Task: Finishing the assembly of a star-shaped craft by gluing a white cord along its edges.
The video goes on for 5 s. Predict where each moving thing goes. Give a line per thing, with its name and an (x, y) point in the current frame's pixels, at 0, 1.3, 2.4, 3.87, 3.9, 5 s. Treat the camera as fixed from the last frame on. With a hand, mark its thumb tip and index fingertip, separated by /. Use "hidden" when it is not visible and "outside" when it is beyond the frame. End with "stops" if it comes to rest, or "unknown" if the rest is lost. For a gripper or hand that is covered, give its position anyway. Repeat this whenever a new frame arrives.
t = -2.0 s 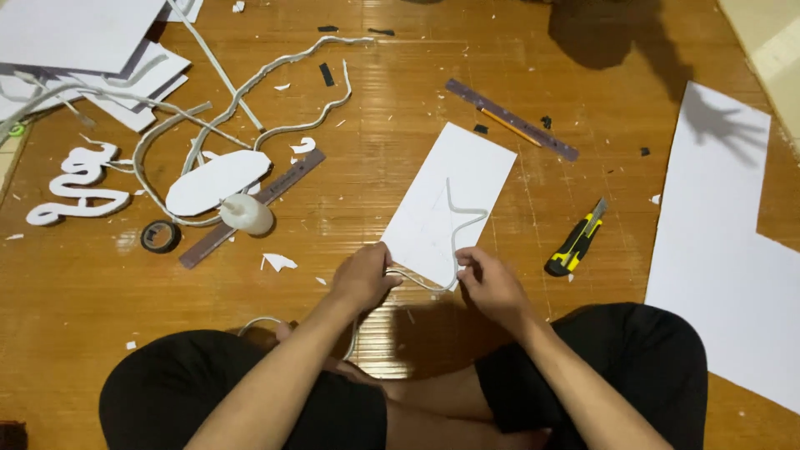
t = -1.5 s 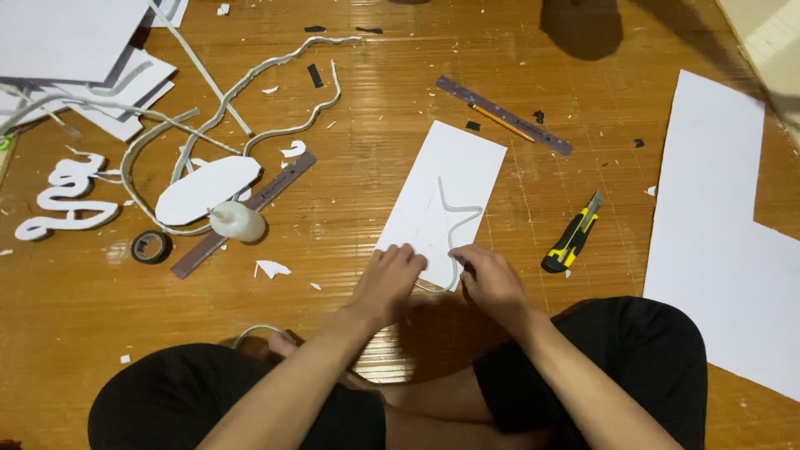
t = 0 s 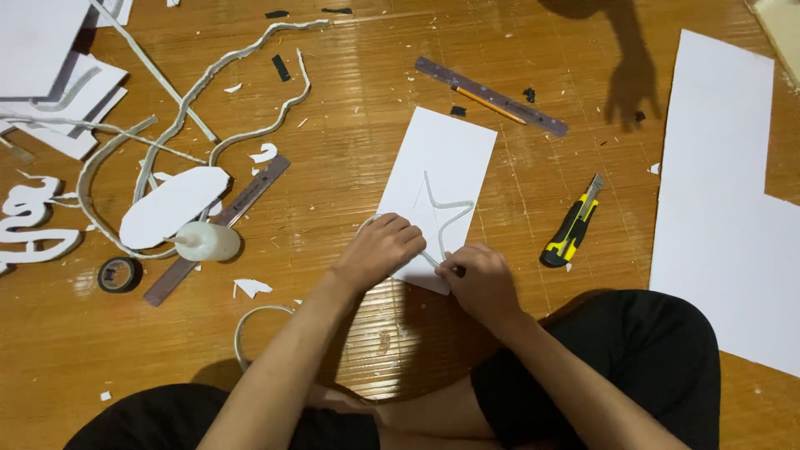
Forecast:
white cord partly bent into a star: (375, 219) (422, 242) (386, 215) stops
left hand: (420, 241)/(413, 246) (418, 236)/(416, 242) (428, 269)/(443, 252) (430, 271)/(439, 252) (429, 269)/(439, 252) (432, 262)/(440, 244)
right hand: (443, 266)/(446, 274) (444, 263)/(447, 269) (446, 261)/(449, 273) (452, 270)/(455, 258) stops

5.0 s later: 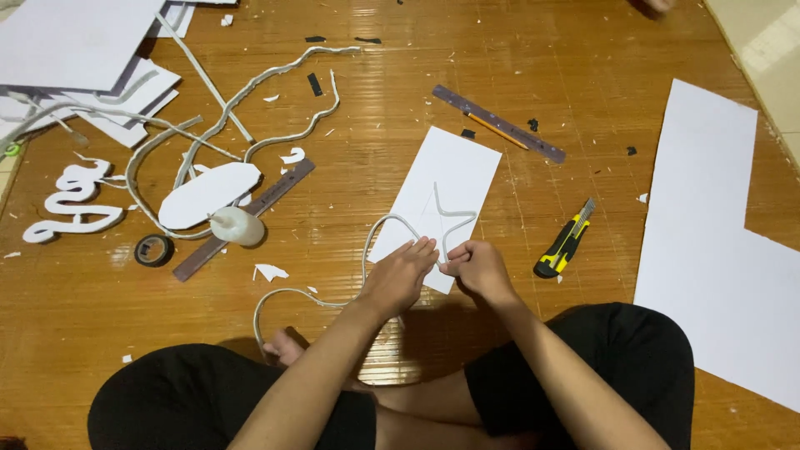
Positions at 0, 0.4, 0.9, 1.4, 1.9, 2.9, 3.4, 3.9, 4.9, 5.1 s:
white rectangular foam board with star outline: (436, 206) (433, 206) (431, 206) (434, 213) (436, 210) (436, 215) (435, 246) (445, 264) stops
white cord partly bent into a star: (390, 216) (388, 215) (386, 216) (402, 230) (418, 254) (383, 212) (374, 231) (382, 216) stops
left hand: (429, 265)/(437, 251) (431, 273)/(439, 243) (438, 287)/(442, 249) (399, 243)/(406, 231) (420, 253)/(420, 250) (419, 282)/(427, 251) (410, 306)/(395, 288) (394, 296)/(390, 288) (396, 292)/(388, 290) (387, 288)/(387, 287)
right hand: (443, 273)/(448, 262) (441, 273)/(449, 268) (445, 277)/(447, 269) (440, 267)/(439, 257) (431, 267)/(428, 261) (428, 286)/(427, 275) (454, 271)/(449, 260) (446, 293)/(443, 287) (438, 274)/(446, 280) (439, 271)/(451, 284)

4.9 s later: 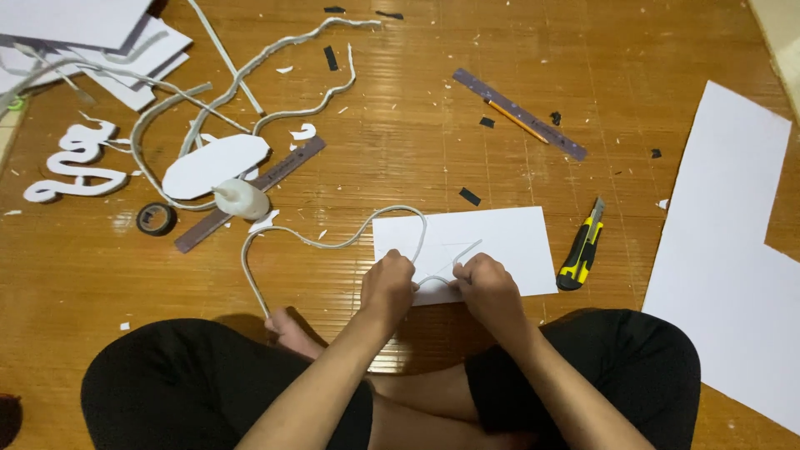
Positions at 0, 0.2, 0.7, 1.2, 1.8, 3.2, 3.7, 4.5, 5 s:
white cord partly bent into a star: (402, 207) (405, 210) (405, 219) (407, 220) (407, 220) (408, 219) (414, 219) stops
left hand: (411, 284)/(402, 282) (402, 279)/(403, 278) (421, 297)/(414, 277) (418, 296)/(413, 287) (405, 281)/(409, 291) (406, 292)/(413, 297) (413, 291)/(416, 283) (405, 296)/(408, 287) (412, 295)/(415, 285)
right hand: (456, 269)/(464, 276) (457, 267)/(467, 281) (461, 287)/(458, 279) (463, 282)/(458, 282) (466, 286)/(461, 281) (484, 298)/(477, 291) (472, 302)/(468, 282) (479, 305)/(478, 292) (479, 304)/(477, 289)

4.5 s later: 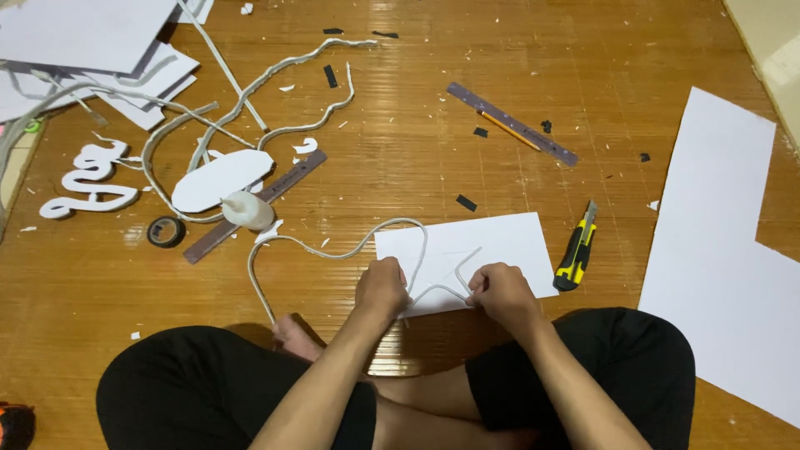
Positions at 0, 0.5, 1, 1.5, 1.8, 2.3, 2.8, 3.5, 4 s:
left hand: (399, 298)/(401, 289) (405, 297)/(408, 287) (417, 307)/(415, 290) (418, 302)/(417, 289) (415, 298)/(416, 288) (415, 296)/(421, 291) (422, 285)/(421, 285) (412, 306)/(406, 292) (395, 294)/(397, 285)
right hand: (472, 305)/(470, 292) (471, 304)/(469, 290) (470, 293)/(465, 288) (480, 273)/(468, 268) (483, 265)/(468, 254) (491, 269)/(475, 252) (484, 271)/(470, 268) (474, 309)/(477, 302) (459, 314)/(467, 304)

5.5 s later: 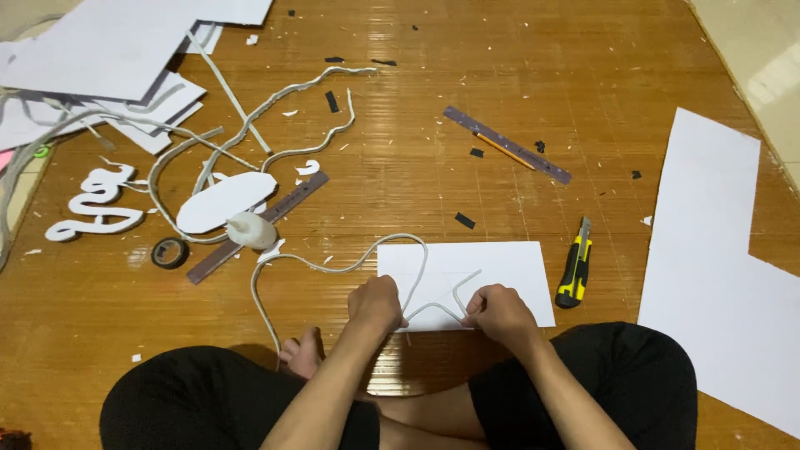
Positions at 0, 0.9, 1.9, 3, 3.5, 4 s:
left hand: (395, 319)/(393, 312) (396, 302)/(402, 301) (397, 317)/(396, 314) (390, 298)/(393, 299) (405, 307)/(406, 309) (409, 295)/(412, 297)
right hand: (467, 326)/(468, 319) (455, 312)/(450, 302) (455, 314)/(452, 308) (475, 307)/(470, 309) (468, 317)/(463, 310) (460, 304)/(455, 299)

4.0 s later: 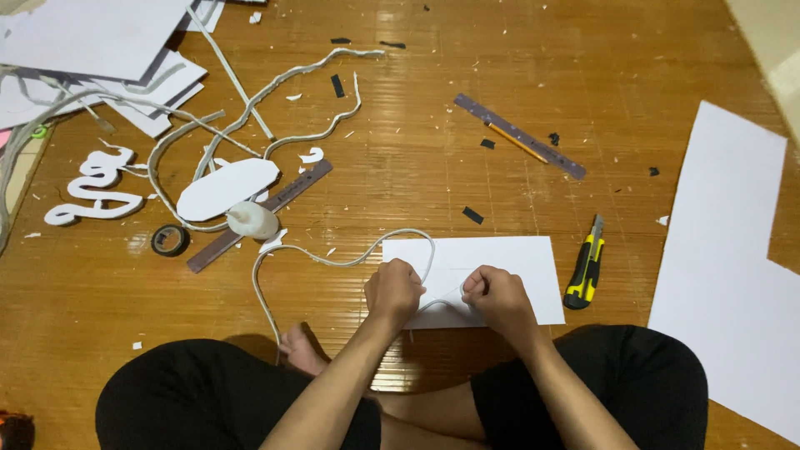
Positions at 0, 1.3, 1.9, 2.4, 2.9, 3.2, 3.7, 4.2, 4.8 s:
left hand: (418, 289)/(420, 291) (418, 299)/(408, 300) (414, 309)/(408, 308) (412, 310)/(408, 312) (421, 323)/(410, 313) (427, 324)/(420, 318) (420, 322)/(417, 312) (421, 320)/(421, 310) (430, 319)/(423, 312)
right hand: (470, 300)/(465, 295) (490, 272)/(484, 276) (478, 291)/(478, 286) (476, 314)/(472, 311) (484, 330)/(485, 319) (483, 332)/(482, 323) (490, 332)/(490, 321) (493, 333)/(495, 323) (481, 325)/(485, 317)

